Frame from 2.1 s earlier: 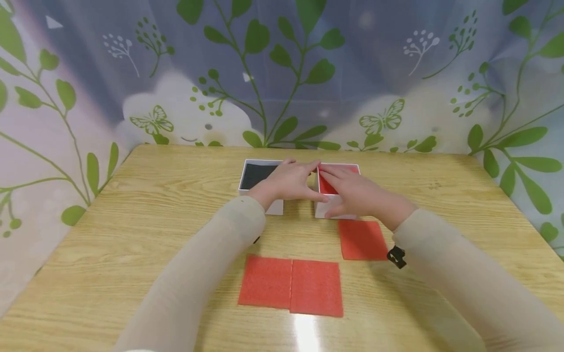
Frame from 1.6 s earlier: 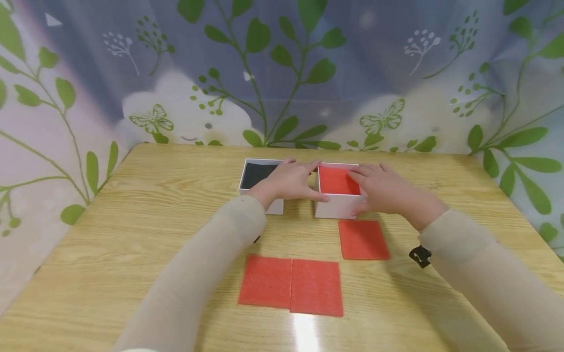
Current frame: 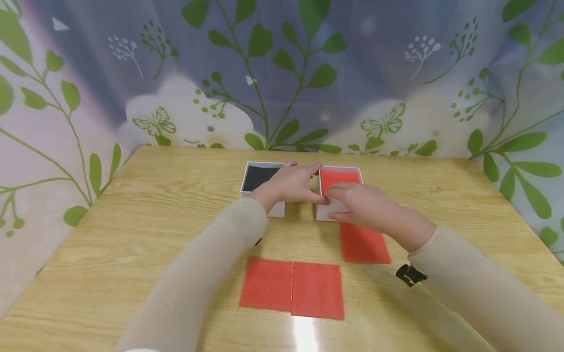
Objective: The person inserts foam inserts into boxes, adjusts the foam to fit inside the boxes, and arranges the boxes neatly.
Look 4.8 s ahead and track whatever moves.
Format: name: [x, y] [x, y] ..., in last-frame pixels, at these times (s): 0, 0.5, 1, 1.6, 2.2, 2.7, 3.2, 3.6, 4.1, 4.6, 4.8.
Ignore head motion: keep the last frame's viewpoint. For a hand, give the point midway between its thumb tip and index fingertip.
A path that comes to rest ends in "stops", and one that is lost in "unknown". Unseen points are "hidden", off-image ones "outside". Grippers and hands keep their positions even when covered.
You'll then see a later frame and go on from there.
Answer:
red foam square: [317, 290] [317, 290] [317, 290] [317, 290] [316, 290] [320, 285] [332, 268] [341, 241] [346, 212] [346, 199] [345, 196]
right hand: [325, 207] [329, 211] [329, 224] [322, 265] [308, 293] [309, 281] [322, 264] [330, 240] [337, 214] [337, 209] [338, 208]

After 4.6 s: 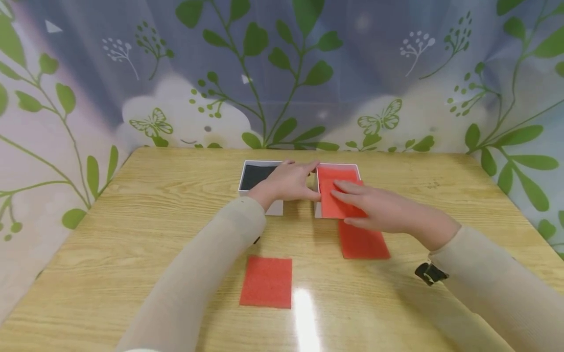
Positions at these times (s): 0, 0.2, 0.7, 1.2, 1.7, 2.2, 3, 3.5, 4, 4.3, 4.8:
red foam square: [344, 197] [343, 193] [340, 188] [339, 183] stops
right hand: [335, 207] [335, 206] [336, 200] [335, 196] [334, 191] [334, 188] [323, 188] [316, 189] [322, 200] stops

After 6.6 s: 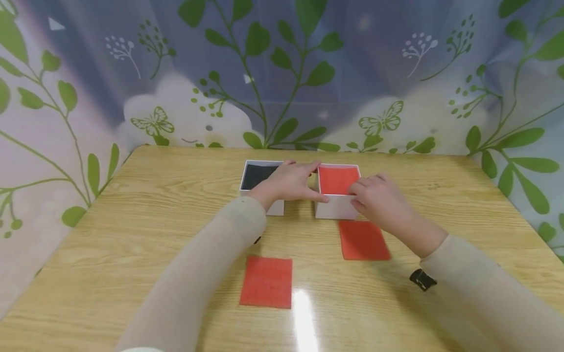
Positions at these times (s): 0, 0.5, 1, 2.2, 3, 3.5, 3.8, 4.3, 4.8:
right hand: [349, 200] [346, 189] [343, 190] [320, 191] [354, 200] [345, 200] [342, 199] [326, 199] [333, 199]

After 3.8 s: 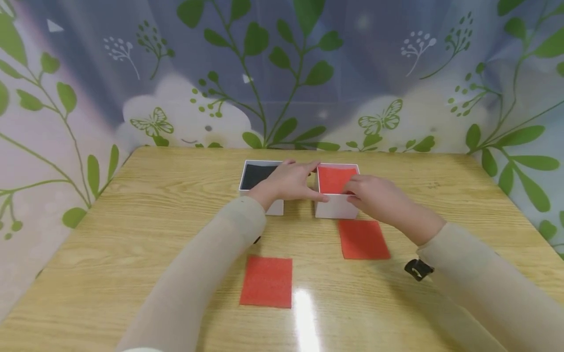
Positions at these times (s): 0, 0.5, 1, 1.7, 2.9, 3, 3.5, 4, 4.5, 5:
red foam square: [363, 240] [363, 240] [363, 240] [363, 240] [363, 240] [363, 240] [363, 240] [362, 244] [358, 250] [357, 239]
right hand: [341, 199] [326, 198] [332, 198] [347, 197] [354, 227] [354, 231] [353, 240] [352, 242] [347, 246] [346, 235]

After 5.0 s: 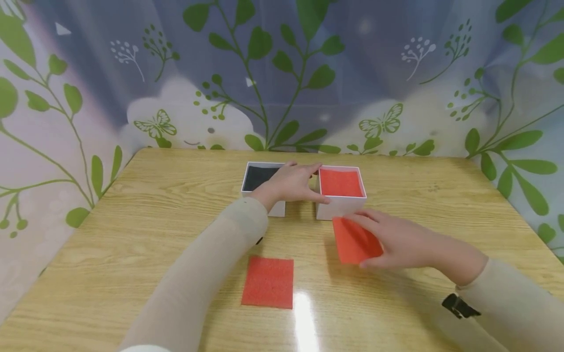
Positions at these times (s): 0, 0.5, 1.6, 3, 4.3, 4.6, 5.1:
red foam square: [358, 241] [355, 226] [345, 198] [341, 189] [341, 185] stops
right hand: [347, 236] [346, 222] [339, 204] [335, 200] [333, 195] stops

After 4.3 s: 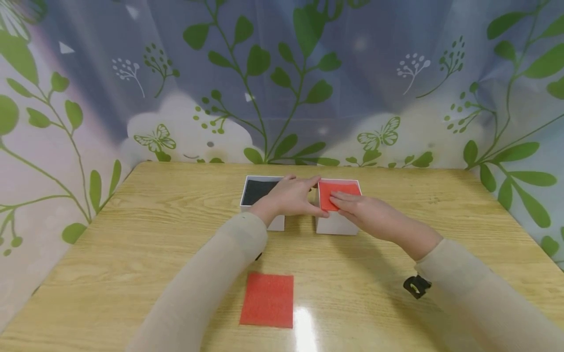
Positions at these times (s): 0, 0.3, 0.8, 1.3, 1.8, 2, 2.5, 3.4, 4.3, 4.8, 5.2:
right hand: [332, 207] [332, 205] [332, 205] [331, 205] [332, 205] [333, 205] [333, 206] [322, 212] [327, 215] [352, 213] [352, 213]

